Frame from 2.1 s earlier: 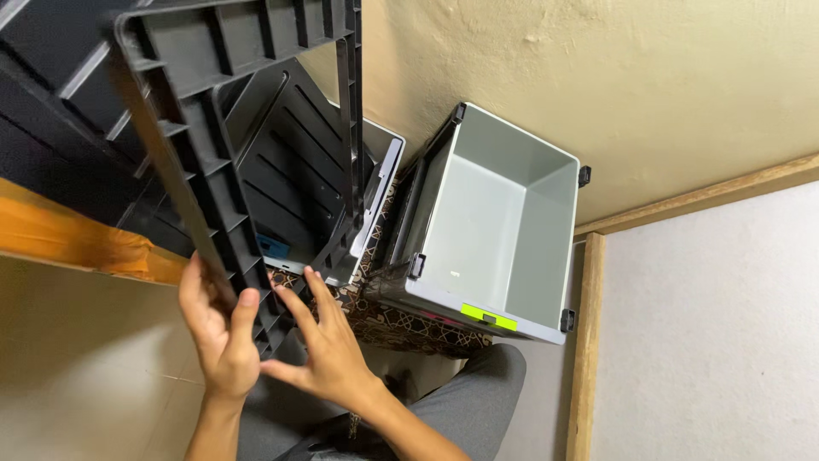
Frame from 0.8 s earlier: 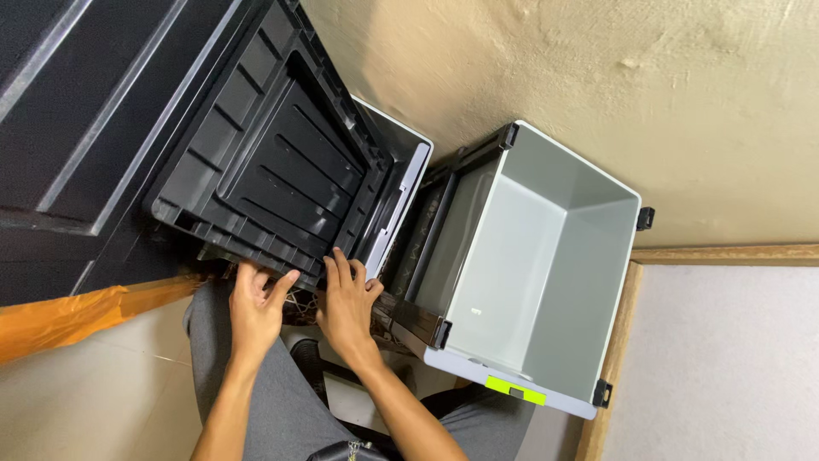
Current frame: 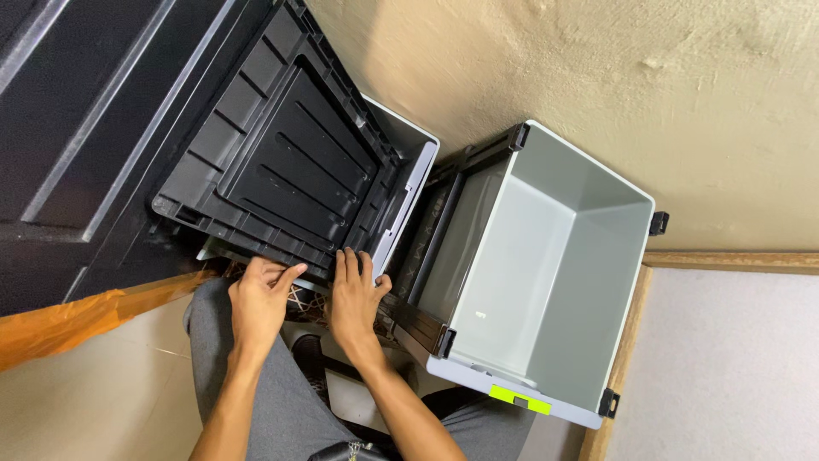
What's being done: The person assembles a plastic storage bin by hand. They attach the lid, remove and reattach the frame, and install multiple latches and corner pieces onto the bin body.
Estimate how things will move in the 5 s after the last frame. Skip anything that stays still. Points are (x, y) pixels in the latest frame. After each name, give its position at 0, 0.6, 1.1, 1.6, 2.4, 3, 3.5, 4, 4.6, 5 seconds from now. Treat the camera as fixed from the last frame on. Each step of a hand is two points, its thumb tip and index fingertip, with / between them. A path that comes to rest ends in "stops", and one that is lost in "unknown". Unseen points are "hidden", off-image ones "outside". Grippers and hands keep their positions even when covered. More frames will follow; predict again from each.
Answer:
black rectangular plastic frame: (288, 151) (307, 163) stops
lime green latch: (521, 401) (521, 401) (521, 401) (521, 401) (521, 401) (520, 411) (520, 412) (521, 412) (525, 417) (524, 420)
left hand: (299, 267)/(286, 263) (298, 273)/(282, 283) (392, 352)/(384, 339) (501, 451)/(503, 435) (520, 434)/(549, 412) (521, 436)/(550, 415) (519, 434)/(542, 410) (521, 436)/(545, 411) (524, 446)/(548, 413) (526, 446)/(550, 415)
right hand: (342, 296)/(344, 252) (337, 310)/(351, 278) (404, 426)/(414, 399) (547, 458)/(554, 447) (535, 427)/(526, 398) (531, 425)/(526, 401) (542, 435)/(534, 408) (552, 438)/(541, 408) (558, 443)/(544, 417) (551, 441)/(543, 423)

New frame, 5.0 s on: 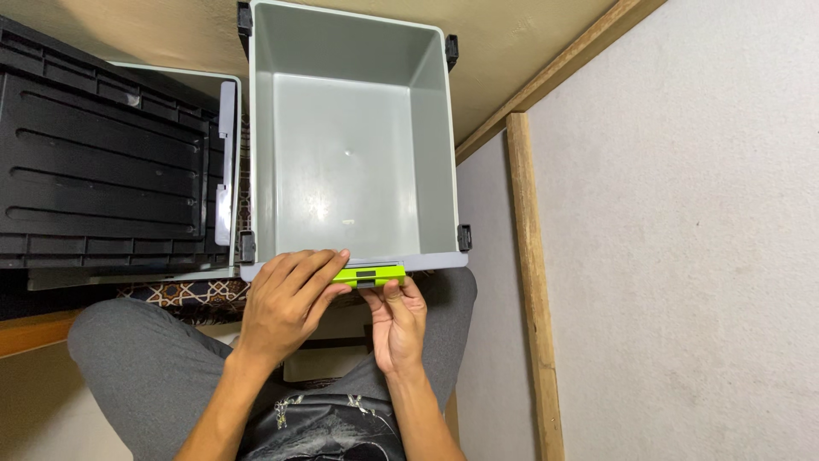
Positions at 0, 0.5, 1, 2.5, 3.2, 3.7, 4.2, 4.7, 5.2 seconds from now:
lime green latch: (366, 277) (353, 288) (330, 296) (221, 334) (161, 337) (168, 286) (177, 273) (185, 268) (185, 268)
left hand: (346, 290)/(345, 249) (313, 308)/(298, 268) (288, 323)/(267, 281) (169, 355)/(208, 324) (123, 350)/(127, 331) (170, 296)/(154, 284) (190, 287)/(184, 279) (185, 292)/(183, 279) (176, 288)/(182, 279)
right hand: (393, 281)/(384, 271) (389, 297)/(383, 285) (370, 303)/(363, 288) (253, 341)/(257, 312) (185, 341)/(187, 329) (175, 305)/(175, 294) (190, 292)/(182, 277) (193, 299)/(186, 282) (194, 323)/(186, 308)

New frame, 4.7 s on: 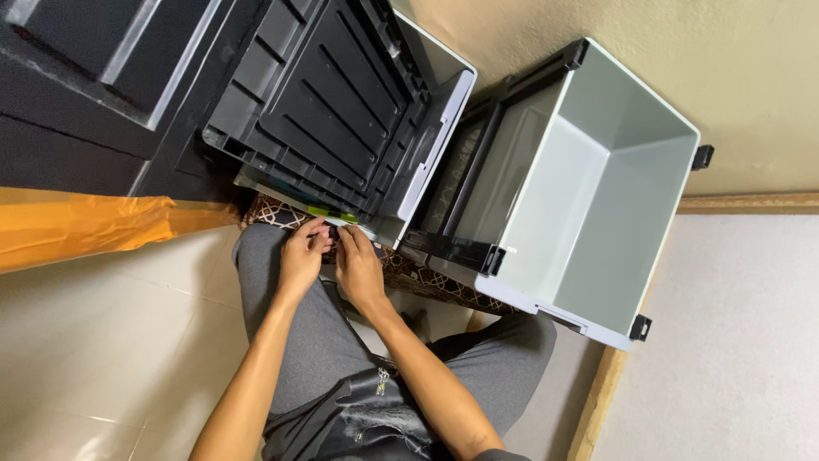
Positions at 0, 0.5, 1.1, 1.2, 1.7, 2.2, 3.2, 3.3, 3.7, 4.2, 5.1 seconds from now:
black ribbed corner post: (458, 252) (458, 252) (458, 252) (458, 252) (458, 252) (463, 261) (467, 264) (467, 264) (467, 264) (476, 267) (506, 310)
left hand: (324, 232)/(324, 216) (370, 253)/(373, 243) (486, 303)/(488, 273) (488, 304)/(489, 268) (498, 303)/(497, 262) (494, 299)/(489, 260) (493, 303)/(477, 234) (493, 303)/(477, 234) (492, 302)/(478, 235) (498, 306)/(491, 235) (511, 363)/(526, 312)
right hand: (340, 249)/(341, 229) (391, 305)/(392, 287) (545, 351)/(561, 344) (554, 340)/(574, 332) (514, 293)/(538, 246) (509, 286)/(529, 240) (499, 280)/(517, 234) (499, 279)/(517, 233) (498, 279)/(517, 232) (505, 284)/(526, 239) (666, 359)/(623, 295)

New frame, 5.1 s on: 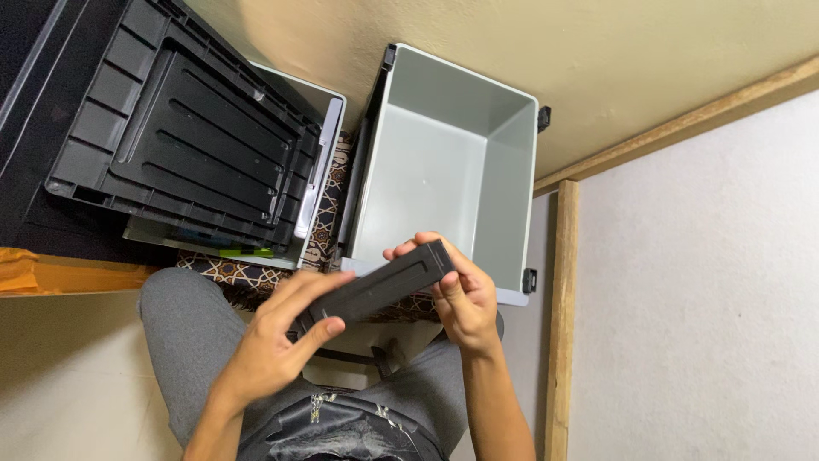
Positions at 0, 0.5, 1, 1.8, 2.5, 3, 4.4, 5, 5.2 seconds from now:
black ribbed corner post: (375, 291) (394, 321) (389, 321) (364, 329) (321, 318) (230, 297) (227, 269) (231, 268) (235, 260)
left hand: (343, 325)/(349, 277) (368, 377)/(370, 328) (364, 373)/(366, 328) (339, 356)/(372, 326) (296, 348)/(330, 323) (229, 335)/(223, 298) (225, 277)/(228, 270) (220, 278)/(219, 269) (214, 280)/(213, 269)
right hand: (448, 274)/(419, 236) (438, 261)/(397, 236) (431, 261)/(390, 236) (394, 273)/(402, 252) (338, 281)/(343, 239) (236, 335)/(235, 288) (237, 282)/(242, 257) (240, 278)/(246, 269) (236, 281)/(241, 274)

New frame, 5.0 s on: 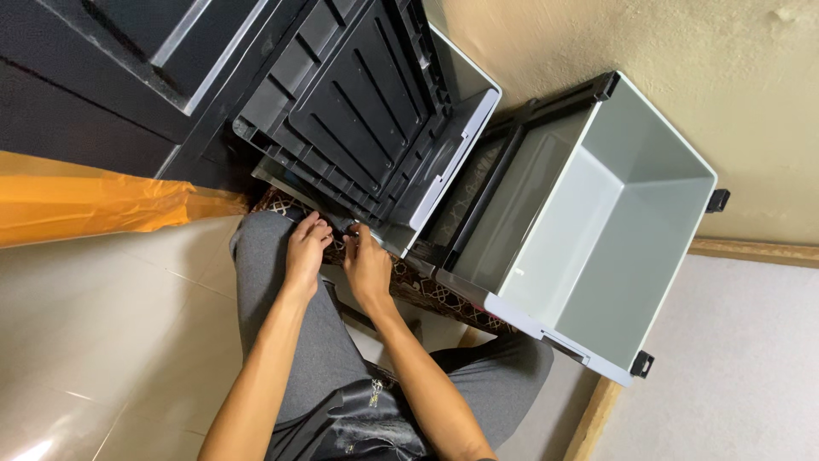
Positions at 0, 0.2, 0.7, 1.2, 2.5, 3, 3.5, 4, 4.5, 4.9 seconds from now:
black ribbed corner post: (641, 364) (641, 364) (641, 364) (641, 364) (629, 380) (630, 382) (631, 382) (650, 392) (674, 450) (623, 450)
left hand: (322, 225)/(318, 212) (322, 229)/(319, 215) (386, 255)/(389, 238) (604, 410)/(608, 397) (667, 426)/(685, 373) (663, 426)/(678, 371) (663, 428)/(673, 371) (660, 425)/(677, 370) (680, 449)/(697, 440) outside/(631, 446)
right hand: (348, 236)/(355, 229) (349, 242)/(354, 235) (415, 303)/(418, 287) (633, 429)/(652, 426) (674, 412)/(680, 380) (666, 405)/(686, 380) (671, 407)/(683, 380) (694, 420)/(703, 392) outside/(741, 438) outside/(697, 425)

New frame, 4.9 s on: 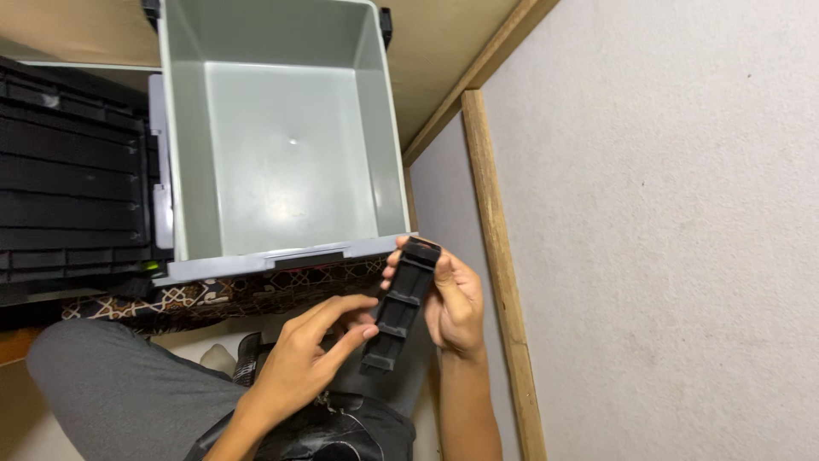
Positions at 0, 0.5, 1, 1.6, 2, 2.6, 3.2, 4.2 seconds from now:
black ribbed corner post: (401, 305) (319, 322) (288, 327) (251, 312) (233, 315) (226, 316) (137, 338) (71, 354)
left hand: (368, 333)/(374, 299) (305, 350)/(308, 323) (277, 348)/(284, 321) (263, 348)/(263, 300) (230, 334)/(259, 300) (235, 344)/(250, 300) (201, 364)/(149, 330) (97, 352)/(98, 339)
right hand: (445, 256)/(406, 241) (356, 253)/(316, 248) (325, 254)/(288, 246) (275, 267)/(278, 238) (263, 274)/(268, 235) (255, 278)/(259, 236) (171, 316)/(170, 271) (124, 391)/(121, 344)

